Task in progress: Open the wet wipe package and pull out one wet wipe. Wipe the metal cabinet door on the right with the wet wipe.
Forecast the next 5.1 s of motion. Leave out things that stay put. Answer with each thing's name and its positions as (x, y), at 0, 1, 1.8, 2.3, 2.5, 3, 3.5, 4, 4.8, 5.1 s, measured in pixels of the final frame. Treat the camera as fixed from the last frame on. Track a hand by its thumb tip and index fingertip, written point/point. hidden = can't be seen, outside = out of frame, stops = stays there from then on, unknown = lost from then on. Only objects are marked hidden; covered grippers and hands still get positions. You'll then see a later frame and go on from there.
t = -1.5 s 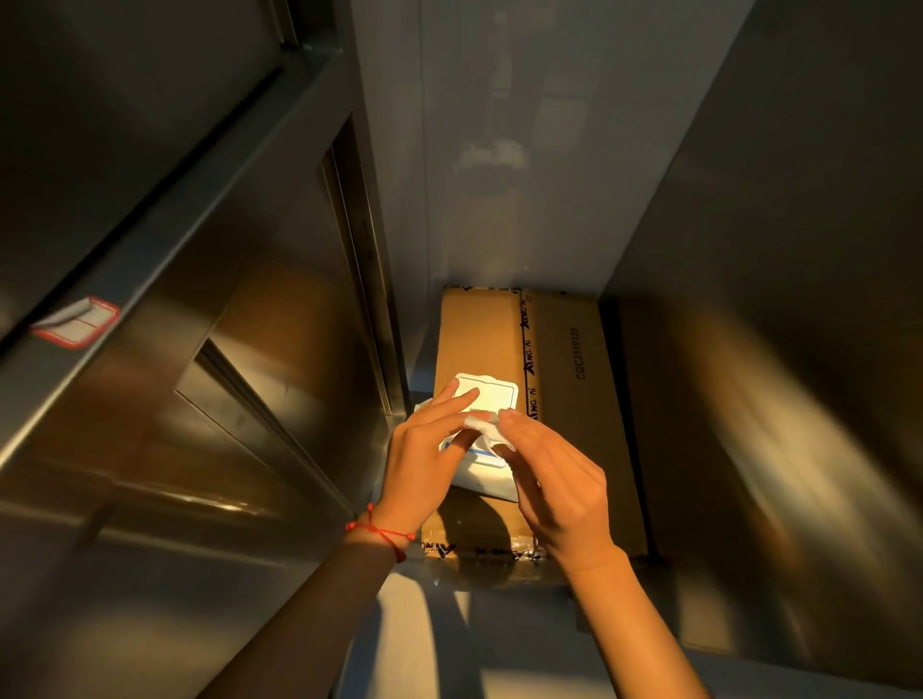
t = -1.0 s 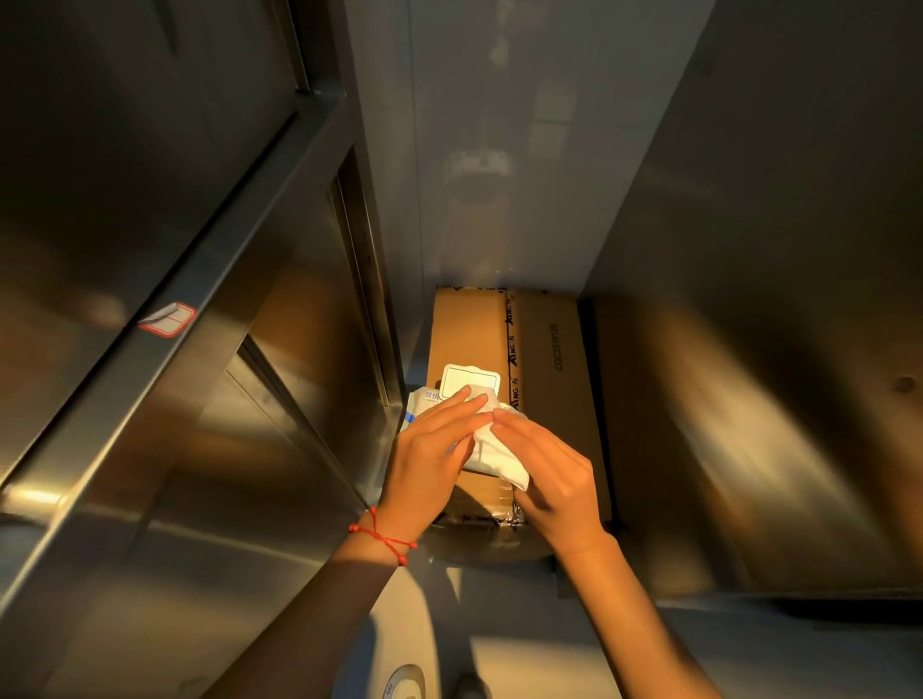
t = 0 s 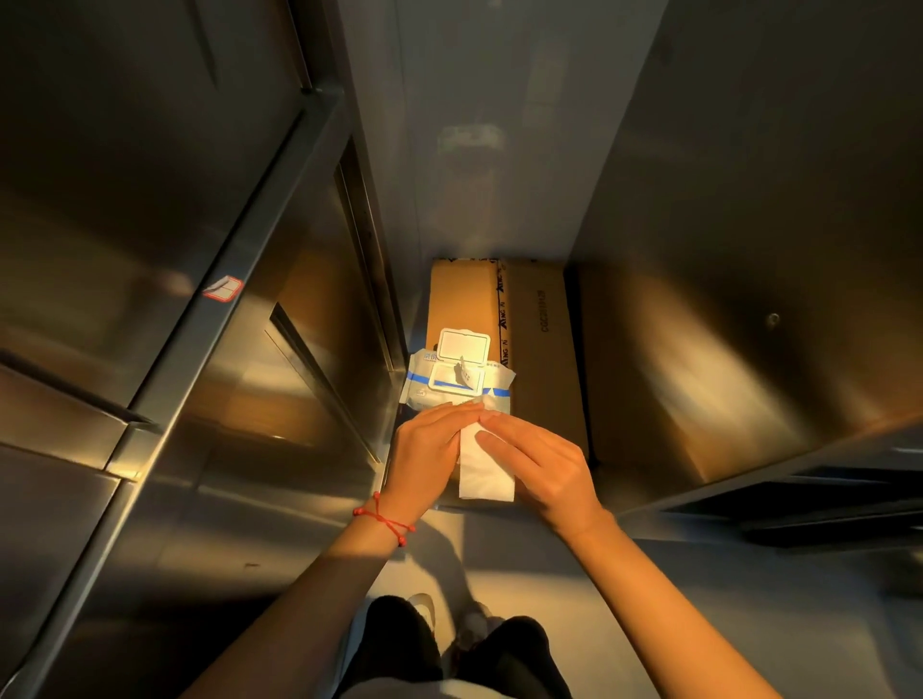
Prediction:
white wet wipe: (485, 464) (511, 546) outside outside outside outside outside outside outside outside
left hand: (475, 438)/(472, 411) (498, 500)/(518, 484) (664, 650)/(682, 652) outside outside outside outside outside outside outside
right hand: (484, 460)/(484, 429) (536, 540)/(519, 514) outside/(682, 670) outside outside outside outside outside outside outside

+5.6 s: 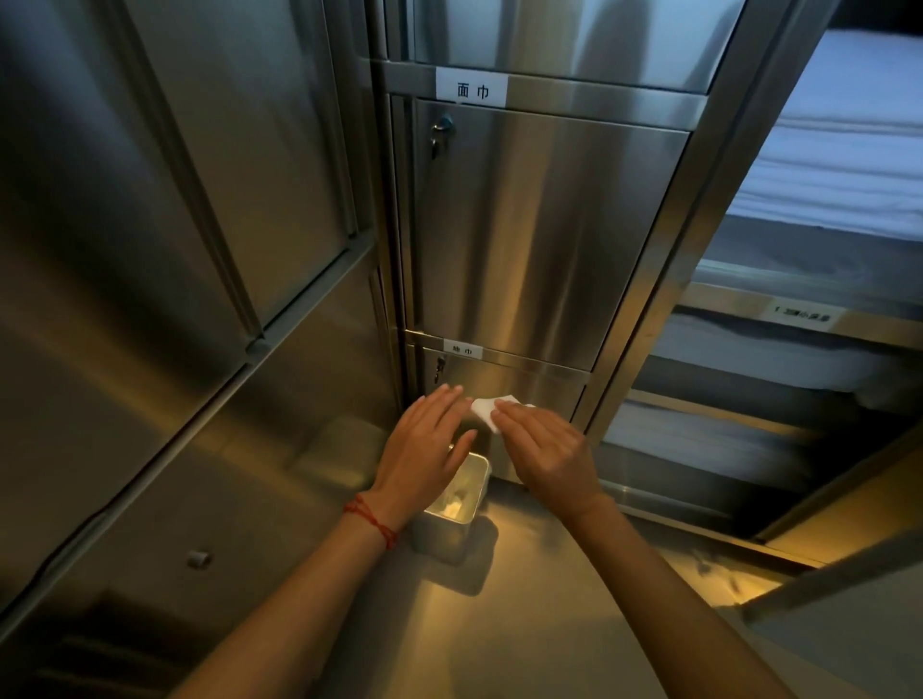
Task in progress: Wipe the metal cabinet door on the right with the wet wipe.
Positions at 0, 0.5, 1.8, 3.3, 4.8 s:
white wet wipe: (493, 411) (511, 314) (441, 172) (429, 74) outside
left hand: (466, 435)/(464, 398) (484, 340)/(477, 311) (423, 191)/(418, 165) (424, 78)/(423, 60) outside
right hand: (497, 433)/(497, 408) (513, 326)/(511, 312) (444, 186)/(444, 170) (437, 68)/(436, 58) outside

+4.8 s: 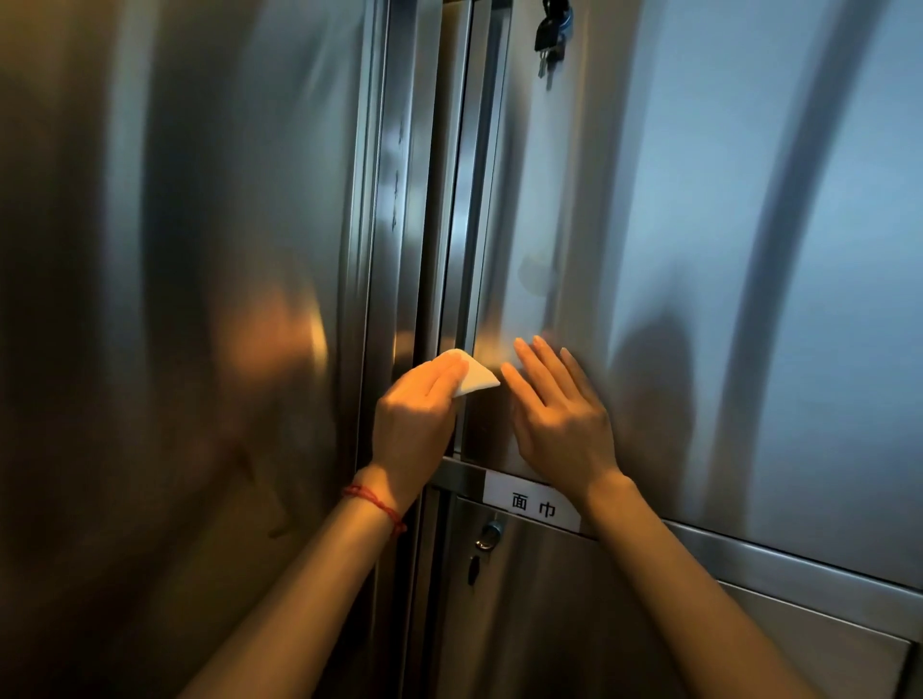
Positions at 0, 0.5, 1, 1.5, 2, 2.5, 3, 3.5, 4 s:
white wet wipe: (469, 373) (480, 307) (482, 233) (480, 189) (475, 231) (476, 220) (476, 225) (474, 221) (476, 202)
left hand: (461, 397)/(457, 362) (472, 317)/(470, 292) (476, 241)/(471, 213) (468, 209)/(470, 174) (463, 258)/(470, 223) (462, 268)/(469, 221) (471, 253)/(478, 226) (476, 248)/(480, 211) (477, 228)/(486, 196)
right hand: (518, 396)/(510, 359) (520, 339)/(512, 302) (516, 289)/(511, 250) (517, 269)/(519, 227) (519, 279)/(518, 240) stops

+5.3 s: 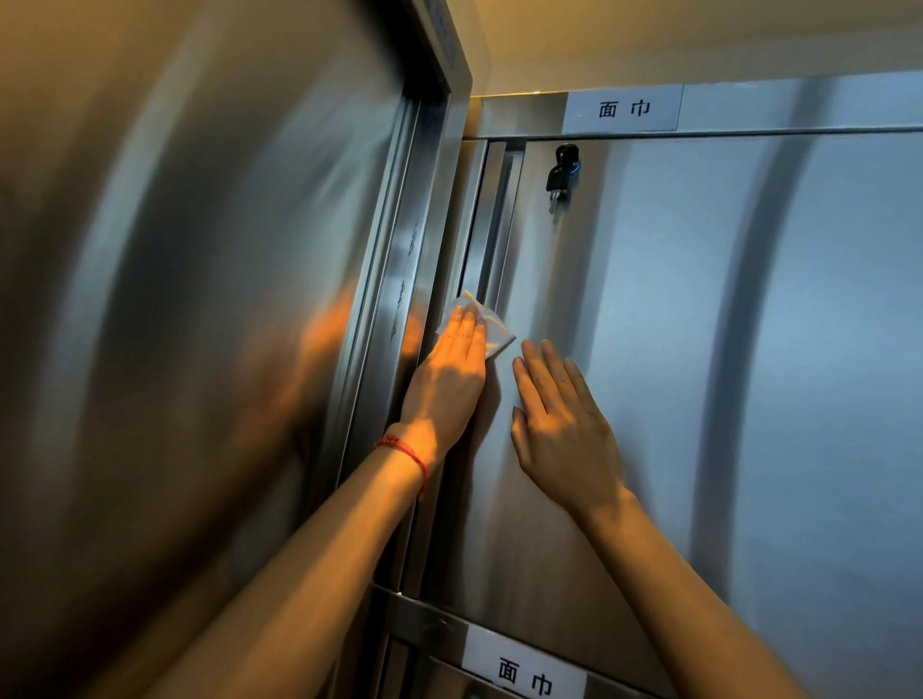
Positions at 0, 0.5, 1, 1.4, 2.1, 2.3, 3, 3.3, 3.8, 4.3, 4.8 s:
white wet wipe: (479, 326) (479, 323) (479, 323) (481, 311) (483, 303) (483, 297) (480, 302) (480, 289) (484, 271) stops
left hand: (472, 350)/(481, 301) (471, 351)/(483, 300) (470, 347)/(482, 300) (473, 334)/(486, 287) (475, 323)/(488, 277) (479, 319)/(491, 272) (483, 332)/(495, 286) (488, 318)/(496, 273) (491, 295)/(500, 249) (485, 294)/(496, 248) (484, 290)/(494, 244)

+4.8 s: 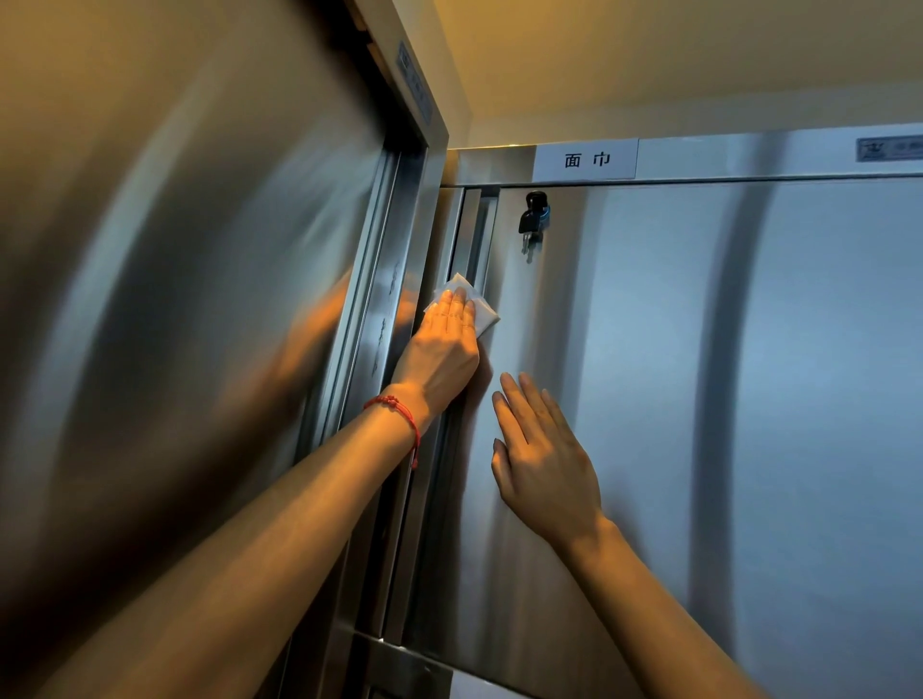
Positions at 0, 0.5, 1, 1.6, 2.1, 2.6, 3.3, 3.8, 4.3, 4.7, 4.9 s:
white wet wipe: (463, 306) (463, 297) (465, 288) (465, 283) (466, 275) (468, 267) (473, 248) (469, 261) (470, 263) (469, 263) (470, 254)
left hand: (463, 326)/(472, 283) (461, 316)/(473, 274) (463, 308)/(476, 266) (462, 301)/(475, 259) (460, 293)/(475, 253) (464, 285)/(479, 244) (466, 271)/(480, 229) (465, 281)/(478, 240) (462, 283)/(476, 242) (462, 282)/(475, 241) (462, 276)/(477, 234)

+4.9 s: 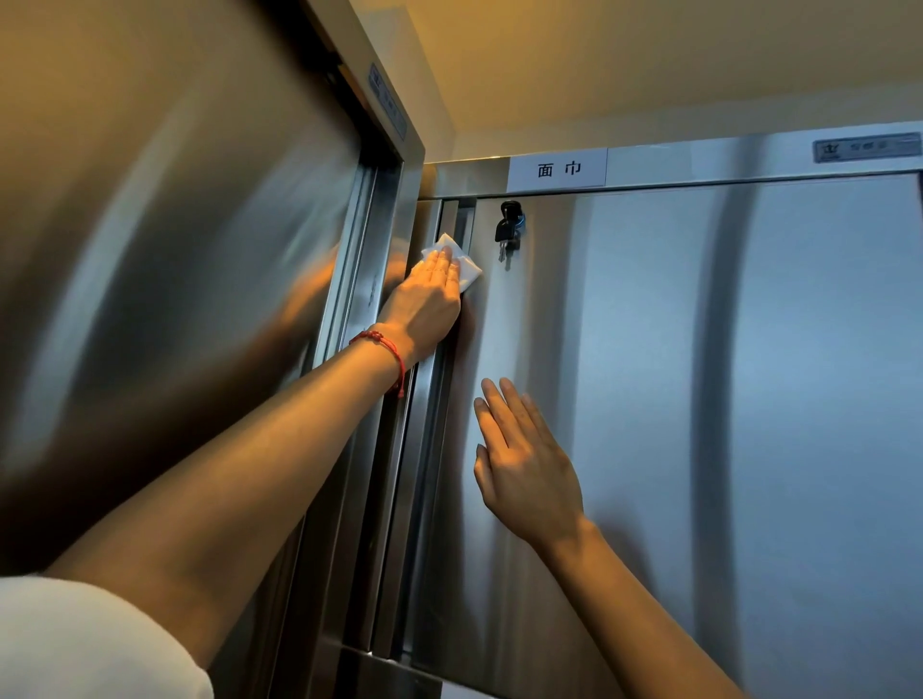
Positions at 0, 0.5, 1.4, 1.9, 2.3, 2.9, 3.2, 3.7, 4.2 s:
white wet wipe: (448, 264) (455, 225) (448, 276) (442, 318) (436, 356) (435, 362) (435, 357) (434, 367) (432, 382)
left hand: (441, 285)/(454, 244) (450, 244)/(460, 205) (444, 299)/(456, 257) (438, 343)/(449, 300) (434, 380)/(444, 335) (431, 386)/(442, 343) (431, 384)/(443, 339) (430, 392)/(441, 349) (429, 412)/(440, 376)

